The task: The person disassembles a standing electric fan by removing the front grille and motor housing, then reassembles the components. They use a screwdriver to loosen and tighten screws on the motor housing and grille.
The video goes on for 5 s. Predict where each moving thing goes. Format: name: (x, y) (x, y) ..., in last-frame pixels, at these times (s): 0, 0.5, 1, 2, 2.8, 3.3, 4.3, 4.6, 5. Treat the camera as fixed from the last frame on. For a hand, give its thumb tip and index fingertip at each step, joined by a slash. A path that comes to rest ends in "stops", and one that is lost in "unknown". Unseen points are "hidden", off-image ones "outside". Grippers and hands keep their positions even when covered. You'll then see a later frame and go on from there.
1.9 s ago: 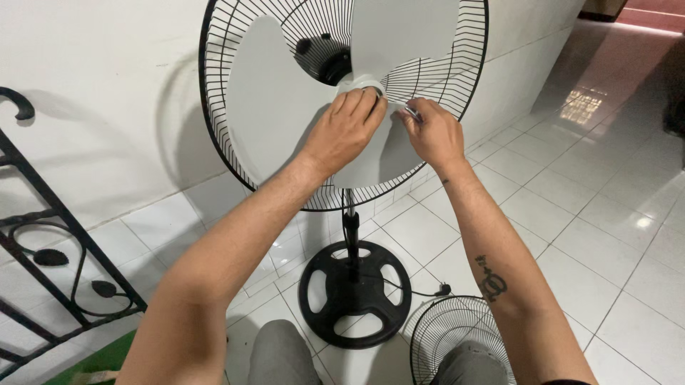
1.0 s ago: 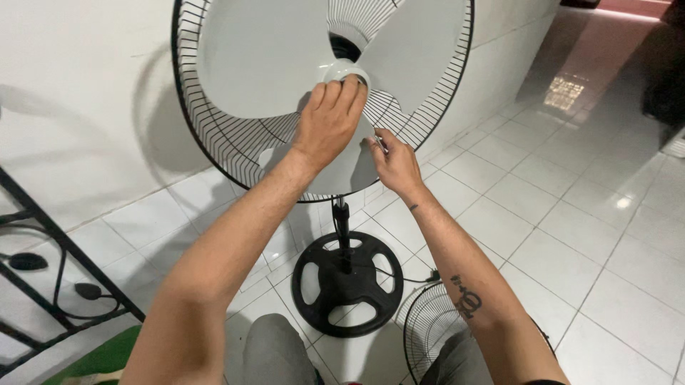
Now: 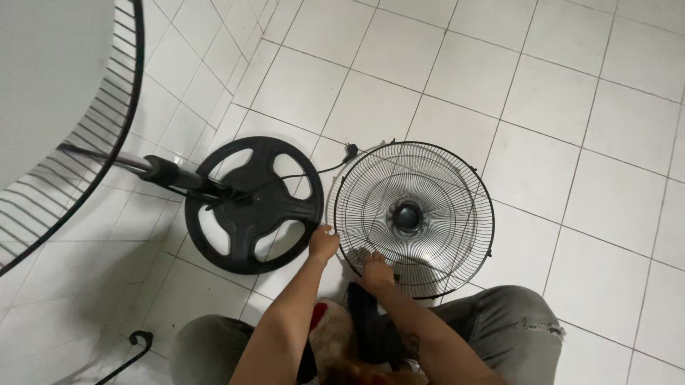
black wire front fan grille: (412, 219) (420, 192) (458, 98) outside outside outside hidden outside outside
black-handled screwdriver: (385, 273) (381, 225) (607, 151) (640, 90) (230, 38) (197, 85) hidden hidden hidden
left hand: (336, 235)/(329, 227) (334, 205)/(329, 201) (338, 142)/(321, 138) outside outside outside outside outside outside
right hand: (361, 276)/(367, 257) (362, 217)/(366, 216) (644, 84)/(598, 80) outside outside outside/(134, 19) unknown

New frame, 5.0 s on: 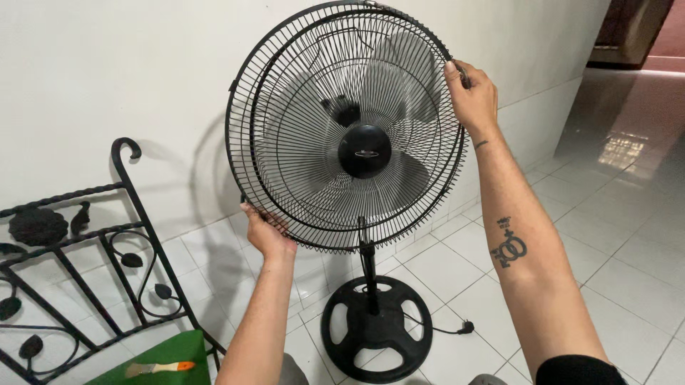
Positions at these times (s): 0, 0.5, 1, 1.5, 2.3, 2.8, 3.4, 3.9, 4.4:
black wire front fan grille: (349, 130) (350, 135) (360, 135) (362, 131) (365, 136) (373, 134) (365, 133) stops
black-handled screwdriver: (462, 77) (457, 66) (461, 67) (469, 72) (481, 127) (466, 185) (462, 188) (462, 185) (466, 179)
left hand: (242, 204)/(263, 200) (253, 220)/(275, 217) (276, 226)/(273, 224) (284, 212)/(265, 200) (313, 208)/(266, 193) (273, 198)/(268, 192) (254, 102)/(252, 122) (254, 105)/(255, 123) (256, 100)/(251, 116)
right hand: (449, 67)/(456, 64) (440, 59)/(449, 52) (445, 59)/(453, 49) (455, 64)/(461, 53) (481, 114)/(469, 109) (480, 139)/(464, 152) (462, 163)/(458, 163) (464, 156)/(457, 160) (470, 156)/(461, 155)

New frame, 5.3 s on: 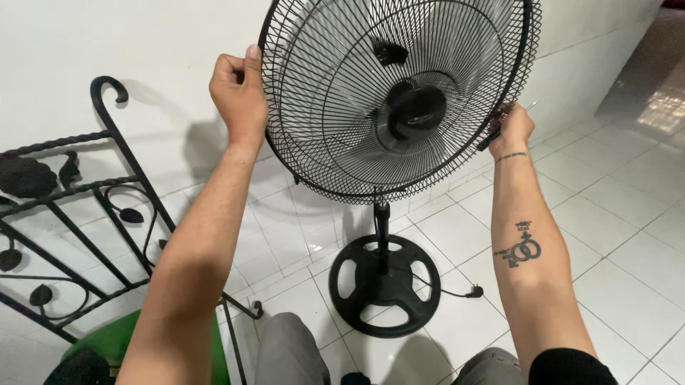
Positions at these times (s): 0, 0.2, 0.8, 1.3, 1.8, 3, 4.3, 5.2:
black-handled screwdriver: (497, 133) (489, 140) (485, 133) (496, 123) (497, 119) (425, 215) (194, 324) (158, 328)
left hand: (253, 48)/(249, 77) (251, 49)/(252, 74) (252, 63)/(259, 68) (272, 88)/(242, 65) (315, 106)/(242, 74) (251, 239)/(222, 224) outside outside
right hand: (511, 102)/(504, 103) (510, 106)/(498, 109) (505, 109)/(495, 110) (527, 101)/(498, 107) (518, 96)/(498, 114) (426, 203)/(425, 204) (180, 331)/(174, 327) (151, 343)/(154, 333)

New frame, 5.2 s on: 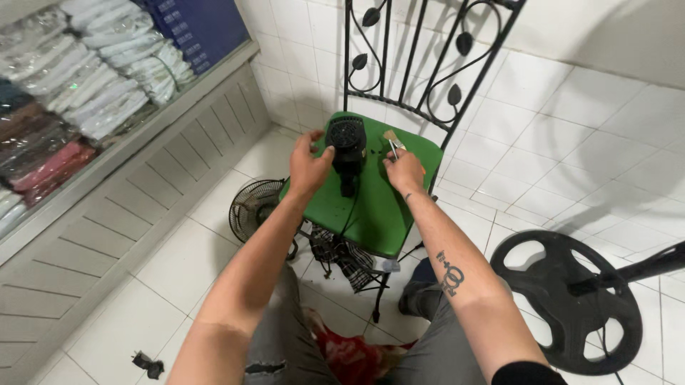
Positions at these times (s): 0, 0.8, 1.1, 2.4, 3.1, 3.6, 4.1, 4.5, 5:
black-handled screwdriver: (396, 156) (393, 144) (393, 116) (377, 119) (394, 125) (404, 104) (370, 90) (365, 94) (364, 97)
small black fan motor housing with clip: (347, 142) (355, 146) (356, 149) (363, 151) (358, 149) (353, 150) (362, 153) stops
left hand: (331, 148)/(320, 132) (357, 152)/(330, 117) (360, 157)/(329, 120) (368, 159)/(336, 119) (361, 155)/(332, 119) (359, 156)/(335, 113) (352, 139)/(355, 125) stops
right hand: (386, 162)/(391, 158) (386, 149)/(393, 139) (377, 119)/(379, 123) (357, 128)/(362, 128) (383, 100)/(381, 111) (406, 113)/(398, 98) (374, 90)/(382, 65) (368, 94)/(372, 70) (365, 98)/(368, 76)

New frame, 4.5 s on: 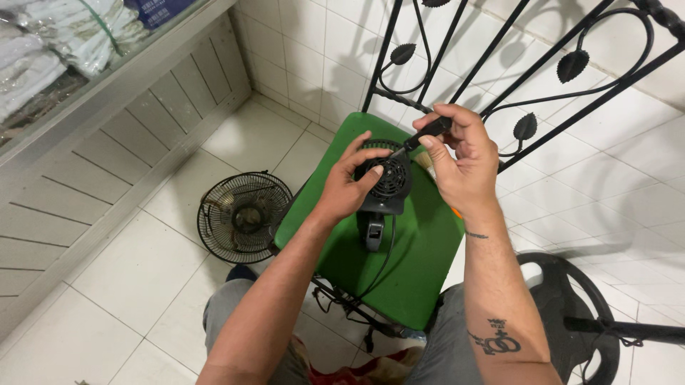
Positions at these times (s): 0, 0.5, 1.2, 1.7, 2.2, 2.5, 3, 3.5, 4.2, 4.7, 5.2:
black-handled screwdriver: (420, 137) (416, 138) (415, 138) (403, 138) (405, 133) (403, 135) (400, 135) (401, 132) (393, 128) (409, 127) (423, 134)
left hand: (379, 171)/(386, 154) (379, 171)/(387, 156) (379, 171)/(388, 156) (379, 169)/(388, 155) (379, 168)/(386, 153) (392, 164)/(388, 151) (390, 157)/(385, 149) (389, 157)/(388, 146) (388, 155)/(386, 147) (376, 170)/(377, 125) (388, 204)/(379, 151)
right hand: (423, 136)/(436, 107) (417, 139)/(427, 112) (415, 140)/(427, 113) (407, 142)/(407, 112) (404, 135)/(405, 103) (385, 131)/(399, 103) (387, 133)/(387, 111) (389, 134)/(398, 109) (383, 135)/(399, 111) (402, 124)/(411, 105) (409, 137)/(421, 117)

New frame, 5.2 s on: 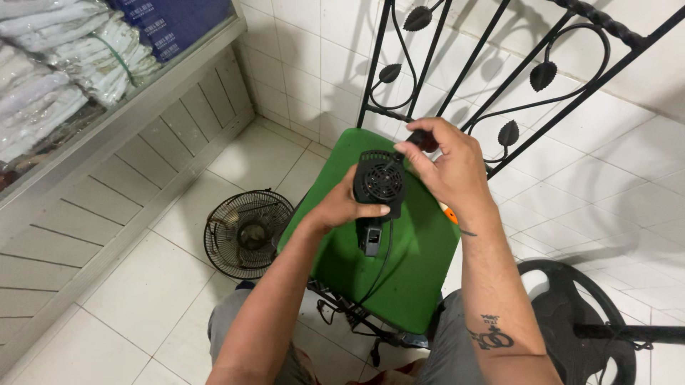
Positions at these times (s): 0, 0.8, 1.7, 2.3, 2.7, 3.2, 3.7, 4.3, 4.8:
black-handled screwdriver: (413, 143) (413, 174) (399, 177) (392, 176) (388, 173) (386, 172) (386, 171) (402, 162) (392, 164)
small black fan motor housing with clip: (379, 186) (351, 182) (353, 191) (353, 191) (353, 191) (353, 190) (352, 191) (346, 187) (355, 185)
left hand: (385, 212)/(374, 162) (360, 214)/(335, 156) (356, 221)/(347, 164) (357, 218)/(347, 166) (358, 218)/(346, 167) (359, 218)/(345, 167) (359, 216)/(343, 163) (354, 208)/(342, 165) (360, 205)/(348, 168)
right hand: (400, 147)/(410, 128) (422, 185)/(430, 172) (401, 178)/(418, 174) (409, 181)/(406, 169) (408, 181)/(401, 169) (403, 176)/(397, 167) (401, 178)/(398, 165) (403, 181)/(416, 163) (385, 171)/(394, 168)

